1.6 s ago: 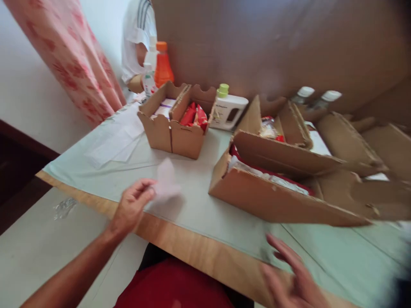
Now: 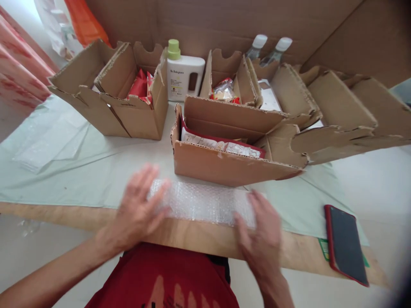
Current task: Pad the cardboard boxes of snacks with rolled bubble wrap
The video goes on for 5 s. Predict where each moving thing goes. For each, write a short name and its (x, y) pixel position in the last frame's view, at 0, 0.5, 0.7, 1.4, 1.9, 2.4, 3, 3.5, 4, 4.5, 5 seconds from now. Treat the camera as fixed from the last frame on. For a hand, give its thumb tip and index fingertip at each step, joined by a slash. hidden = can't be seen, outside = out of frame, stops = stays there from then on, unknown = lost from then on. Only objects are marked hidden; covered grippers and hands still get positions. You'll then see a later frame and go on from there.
bubble wrap strip: (204, 203) (208, 204) (209, 204) (212, 205) (184, 215) (157, 203) (157, 179) (158, 178) (158, 186) (157, 192) (158, 200)
left hand: (163, 202)/(169, 179) (173, 222)/(179, 194) (192, 231)/(205, 206) (159, 192)/(158, 176) (131, 183)/(134, 170) (153, 150)/(166, 134) (136, 203)/(143, 186) (137, 200)/(140, 180) (138, 205)/(144, 193) (139, 212)/(145, 198) (140, 213)/(145, 197)
right hand: (235, 212)/(244, 192) (252, 225)/(252, 205) (244, 221)/(246, 201) (267, 207)/(265, 192) (235, 237)/(230, 226) (166, 247)/(156, 231) (171, 197)/(167, 184) (167, 211)/(157, 204) (165, 207)/(160, 198) (160, 211)/(155, 204) (161, 211)/(154, 201)

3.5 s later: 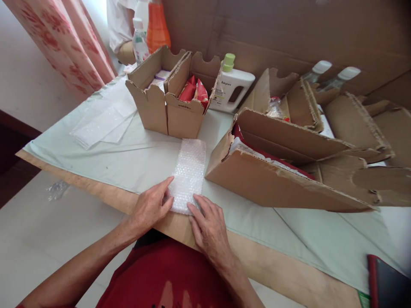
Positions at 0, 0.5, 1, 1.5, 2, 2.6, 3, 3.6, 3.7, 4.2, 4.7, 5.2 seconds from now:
cardboard box with white and maroon pouch: (283, 166) (283, 166) (283, 166) (283, 166) (283, 166) (283, 166) (283, 166) (283, 166) (294, 171) (290, 168) (300, 167) (287, 192)
bubble wrap strip: (188, 180) (187, 187) (186, 193) (185, 201) (187, 191) (185, 211) (197, 226) (369, 174) (311, 157) (243, 166) (247, 166) (247, 166)
left hand: (169, 196)/(173, 177) (170, 201)/(176, 191) (172, 208)/(180, 196) (172, 210)/(180, 196) (167, 200)/(168, 191) (181, 217)/(182, 207) (189, 227)/(197, 207) (294, 188)/(300, 163) (287, 188)/(282, 171) (273, 180)/(278, 176) (228, 166)/(241, 136) (232, 196)/(215, 173)
right hand: (196, 215)/(187, 204) (200, 211)/(197, 201) (193, 213)/(189, 204) (194, 213)/(188, 202) (194, 202)/(190, 192) (192, 224)/(194, 201) (223, 237)/(219, 228) outside/(394, 159) (380, 151)/(355, 149) (286, 159)/(290, 167) unknown

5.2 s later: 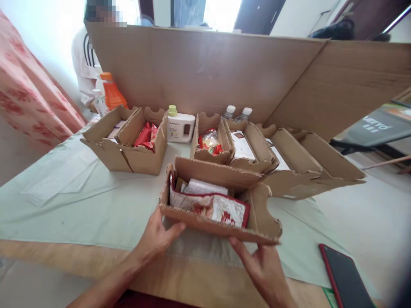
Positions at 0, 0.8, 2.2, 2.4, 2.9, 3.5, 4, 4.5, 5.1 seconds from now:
cardboard box with white and maroon pouch: (216, 205) (177, 213) (187, 189) (184, 186) (183, 176) (176, 151) (179, 146) (175, 140) (175, 140)
left hand: (181, 220)/(171, 200) (138, 211)/(149, 184) (178, 244)/(160, 189) (177, 233)/(158, 188) (170, 216)/(162, 180) (162, 176)/(160, 168) (172, 175)/(172, 172) (167, 182)/(169, 172) (123, 219)/(128, 212)
right hand: (227, 234)/(228, 221) (191, 271)/(210, 242) (195, 236)/(197, 225) (192, 234)/(194, 221) (188, 225)/(191, 210) (185, 198)/(194, 181) (184, 206)/(180, 195) (185, 204)/(181, 198) (148, 149)/(143, 146)

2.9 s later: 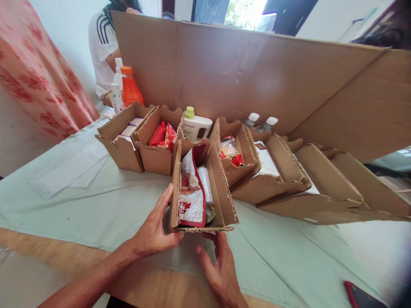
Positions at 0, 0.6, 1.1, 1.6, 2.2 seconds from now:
cardboard box with white and maroon pouch: (201, 188) (193, 158) (197, 153) (192, 146) (192, 146)
left hand: (181, 229)/(175, 188) (174, 183)/(172, 174) (185, 183)/(184, 180) (179, 190)/(181, 179) (129, 224)/(136, 218)
right hand: (200, 243)/(204, 226) (197, 210)/(207, 192) (194, 218)/(191, 205) (195, 216)/(191, 208) (163, 153)/(158, 148)

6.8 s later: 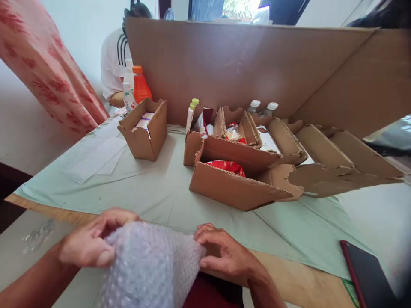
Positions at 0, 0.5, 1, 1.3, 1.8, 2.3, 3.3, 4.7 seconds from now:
cardboard box with red snack bags: (239, 177) (239, 177) (239, 177) (231, 170) (227, 168) stops
bubble wrap strip: (153, 264) (210, 233) (217, 221) (217, 221) (217, 221) (207, 222) (182, 222) (164, 197)
left hand: (118, 265)/(115, 249) (160, 196)/(155, 194) (187, 192)/(185, 177) (192, 190)/(189, 189) (183, 195)/(180, 176) (181, 213)/(186, 210) (148, 179)/(149, 174) (155, 222)/(160, 206)
right hand: (197, 267)/(195, 257) (258, 238)/(254, 232) (255, 213)/(258, 209) (242, 199)/(244, 202) (255, 205)/(255, 198) (222, 233)/(220, 219) (219, 258)/(216, 230) (175, 219)/(168, 219)

